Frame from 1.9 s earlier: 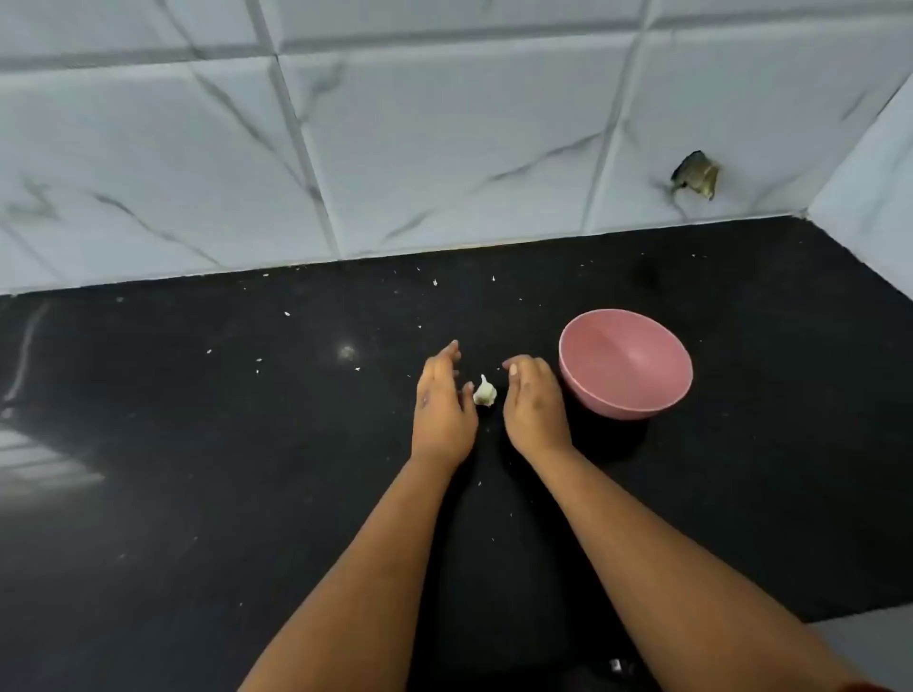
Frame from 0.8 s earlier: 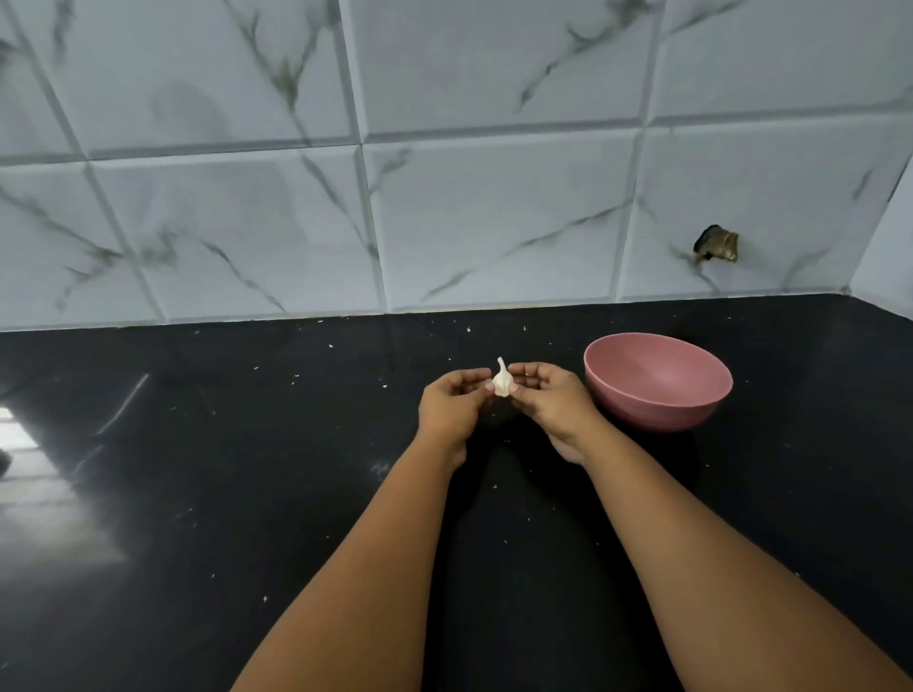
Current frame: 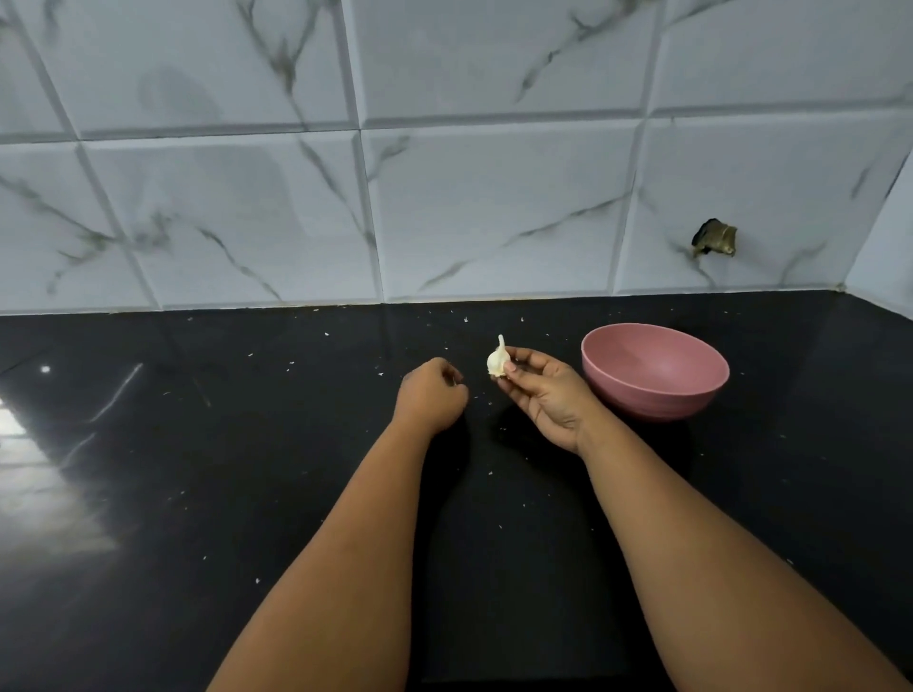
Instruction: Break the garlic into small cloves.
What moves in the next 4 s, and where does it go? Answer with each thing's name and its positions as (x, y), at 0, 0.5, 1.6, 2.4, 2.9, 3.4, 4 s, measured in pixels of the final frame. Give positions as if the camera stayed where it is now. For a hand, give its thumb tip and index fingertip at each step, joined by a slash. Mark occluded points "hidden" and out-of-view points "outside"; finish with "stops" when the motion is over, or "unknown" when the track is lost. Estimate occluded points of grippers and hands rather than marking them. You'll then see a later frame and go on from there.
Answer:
left hand: (456, 388)/(460, 379) (480, 363)/(480, 350) (490, 368)/(485, 367) (490, 375)/(486, 375) (486, 365)/(489, 351) (482, 368)/(487, 357) (486, 362)/(496, 351)
right hand: (503, 367)/(497, 350) (487, 366)/(485, 349) (488, 373)/(487, 359) (489, 376)/(487, 365) (486, 360)/(486, 345) (489, 362)/(493, 354) (492, 353)/(490, 349)

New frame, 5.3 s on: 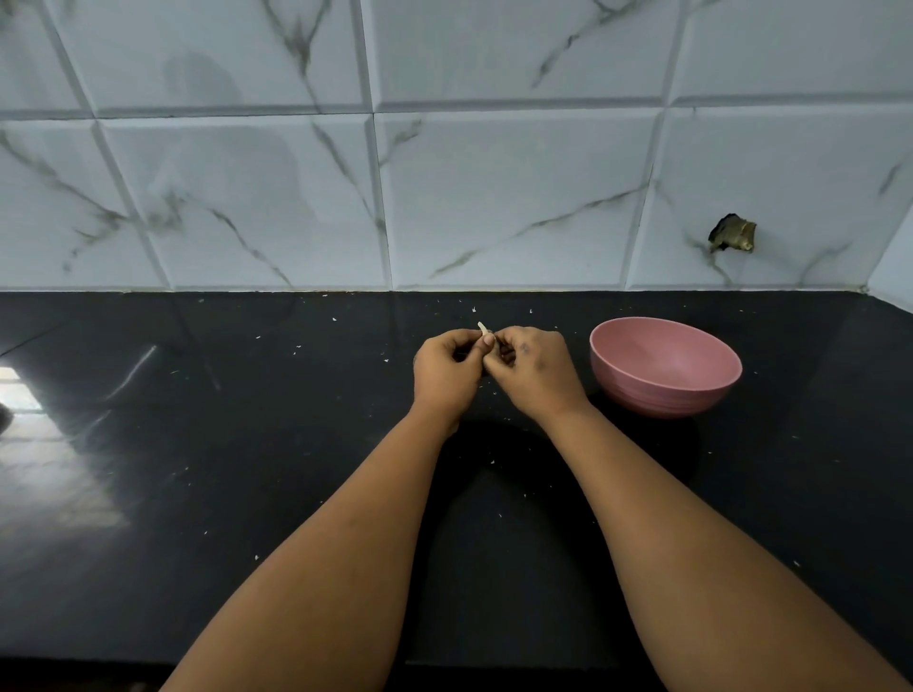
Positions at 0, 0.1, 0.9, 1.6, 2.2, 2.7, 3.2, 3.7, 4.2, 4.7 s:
small garlic clove: hidden hidden (500, 351) (514, 383) stops
left hand: (488, 339)/(494, 339) (485, 342)/(494, 341) (487, 355)/(493, 341) (480, 348)/(495, 338) (497, 347)/(492, 349) (488, 343)/(489, 347) (483, 337)/(488, 341) (491, 336)/(491, 342) (488, 333)/(497, 342) (506, 344)/(504, 343)
right hand: (491, 346)/(494, 349) (489, 347)/(495, 350) (501, 355)/(495, 342) (492, 350)/(495, 334) (493, 349)/(483, 337) (495, 347)/(488, 332) (493, 343)/(490, 330) (498, 343)/(490, 332) (491, 335)/(493, 331) (515, 337)/(502, 332)

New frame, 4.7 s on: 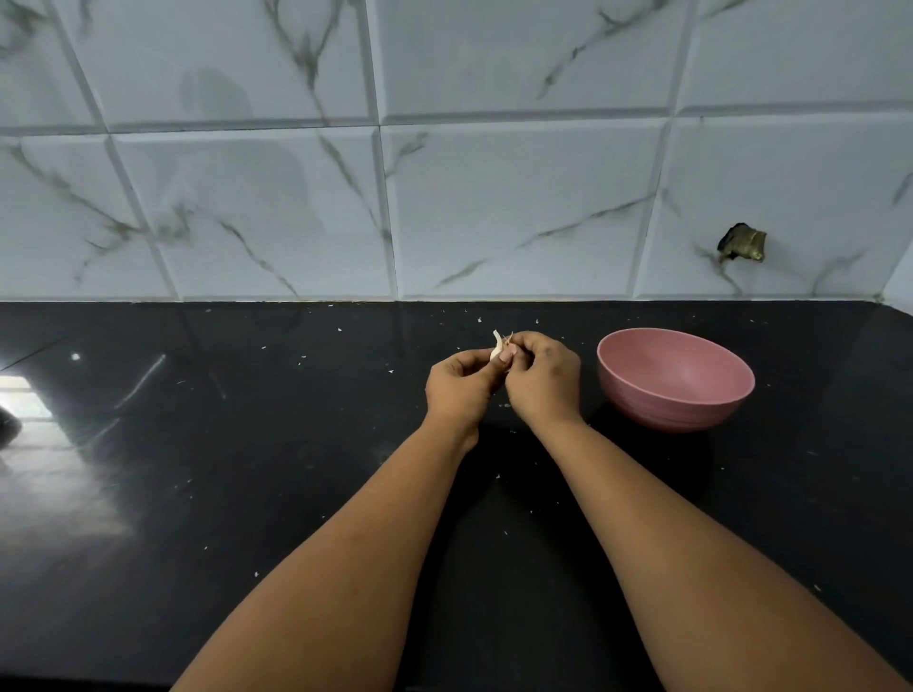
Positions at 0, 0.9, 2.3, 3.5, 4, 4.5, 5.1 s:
left hand: (511, 356)/(510, 355) (495, 366)/(496, 355) (500, 355)/(502, 347) (496, 346)/(500, 349) (488, 348)/(496, 347) (480, 342)/(488, 347) (432, 393)/(421, 400)
right hand: (520, 349)/(507, 344) (490, 358)/(499, 346) (501, 351)/(501, 348) (493, 351)/(495, 341) (492, 351)/(493, 343) (506, 345)/(508, 339) (509, 356)/(500, 344)

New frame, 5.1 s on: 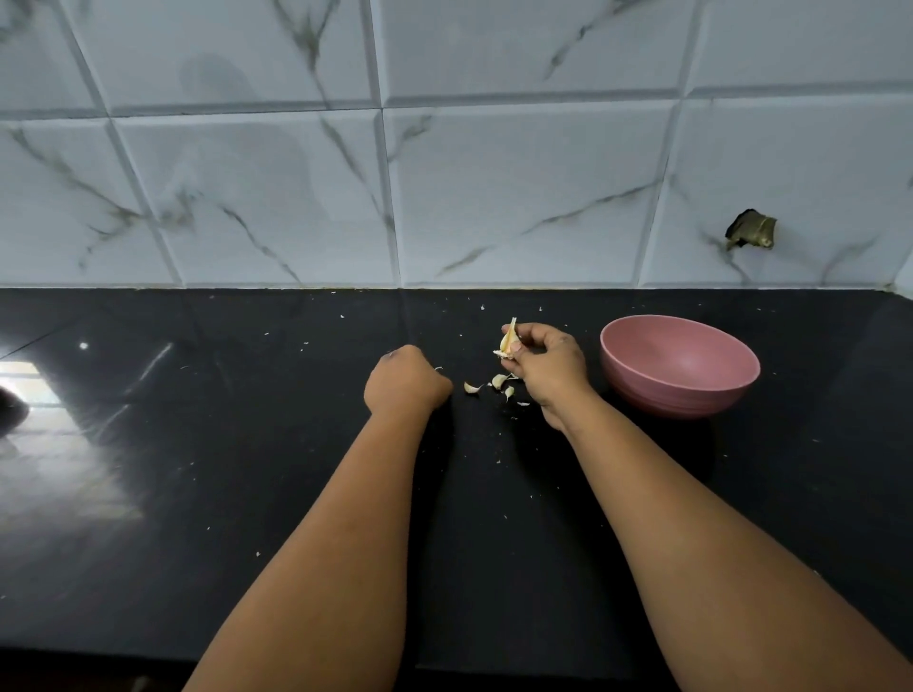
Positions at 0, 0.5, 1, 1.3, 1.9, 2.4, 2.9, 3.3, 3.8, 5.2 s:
white garlic bulb: (508, 342) (504, 334) (510, 333) (510, 343) (506, 340) (497, 335) (503, 337) (505, 339) (492, 332) (499, 346)
left hand: (434, 379)/(423, 386) (510, 346)/(503, 349) (494, 350)/(497, 344) (410, 375)/(410, 379) (434, 346)/(415, 353) (509, 342)/(495, 343) (491, 339)/(493, 341) (477, 366)/(480, 344) (499, 335)/(498, 331) (498, 349)/(502, 350)
right hand: (511, 343)/(502, 331) (501, 327)/(497, 325) (513, 325)/(503, 322) (515, 342)/(503, 334) (511, 341)/(506, 334) (495, 345)/(490, 338) (503, 342)/(496, 333) (509, 346)/(502, 333) (492, 339)/(492, 330) (502, 359)/(500, 346)

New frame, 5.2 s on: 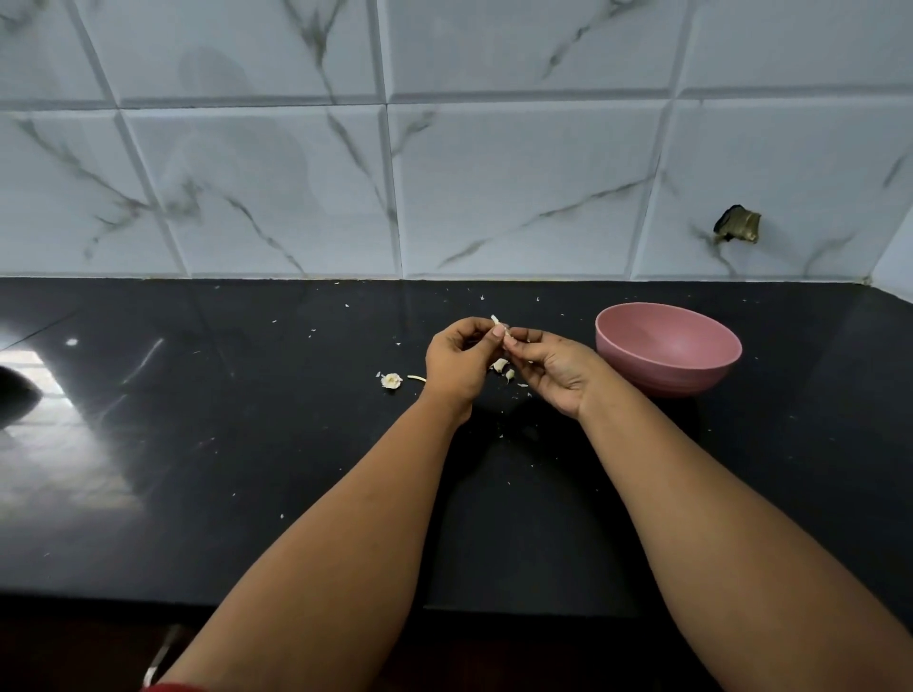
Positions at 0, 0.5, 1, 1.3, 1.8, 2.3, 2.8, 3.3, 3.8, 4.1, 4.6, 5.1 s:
white garlic bulb: (501, 330) (502, 335) (498, 338) (498, 332) (500, 341) (498, 338) (489, 338) (487, 340) (487, 344) (493, 341) (503, 338) (521, 334)
left hand: (500, 332)/(503, 333) (502, 342)/(504, 339) (495, 340)/(495, 348) (491, 334)/(495, 344) (498, 338)/(502, 344) (492, 337)/(498, 346) (492, 350)/(491, 349) (496, 350)/(482, 356) (497, 352)/(481, 357) (505, 345)/(487, 352) (507, 349)/(490, 353) (485, 343)/(484, 329)
right hand: (504, 342)/(502, 330) (498, 345)/(498, 331) (493, 349)/(494, 340) (496, 341)/(494, 333) (492, 353)/(496, 345) (494, 348)/(497, 344) (497, 351)/(488, 340) (496, 348)/(489, 346) (496, 350)/(491, 344) (499, 340)/(495, 343) (503, 338)/(503, 338) (526, 323)/(519, 326)

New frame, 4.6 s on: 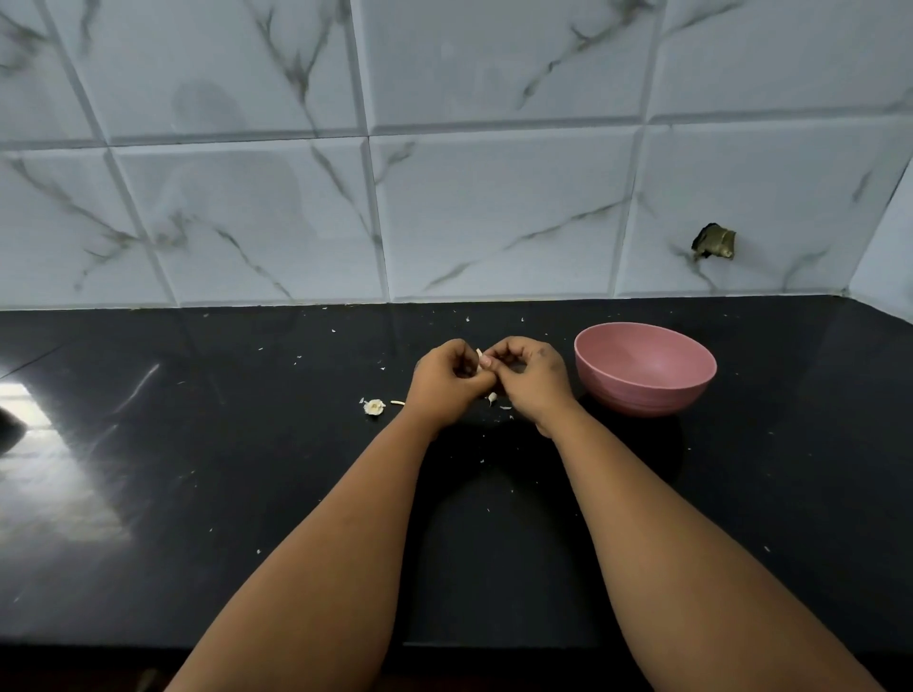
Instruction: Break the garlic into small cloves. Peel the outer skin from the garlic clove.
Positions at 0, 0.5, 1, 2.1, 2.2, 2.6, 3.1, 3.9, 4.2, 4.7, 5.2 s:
white garlic bulb: (484, 361) (501, 357) (514, 367) (482, 355) (484, 360) (503, 350) (512, 381) hidden hidden hidden hidden
left hand: (488, 372)/(471, 377) (467, 366)/(465, 353) (469, 366)/(460, 380) (478, 361)/(472, 353) (477, 363)/(471, 354) (464, 349)/(472, 361) (458, 364)/(462, 353) (462, 377)/(454, 364) (465, 386)/(460, 388) (443, 366)/(444, 380) (454, 364)/(447, 375)
right hand: (483, 361)/(483, 361) (506, 346)/(498, 349) (512, 363)/(513, 374) (485, 365)/(486, 361) (480, 365)/(485, 362) (502, 350)/(495, 347) (529, 379)/(509, 361) (512, 387)/(496, 390) (506, 386)/(491, 381) (466, 393)/(469, 386) (486, 383)/(481, 381)

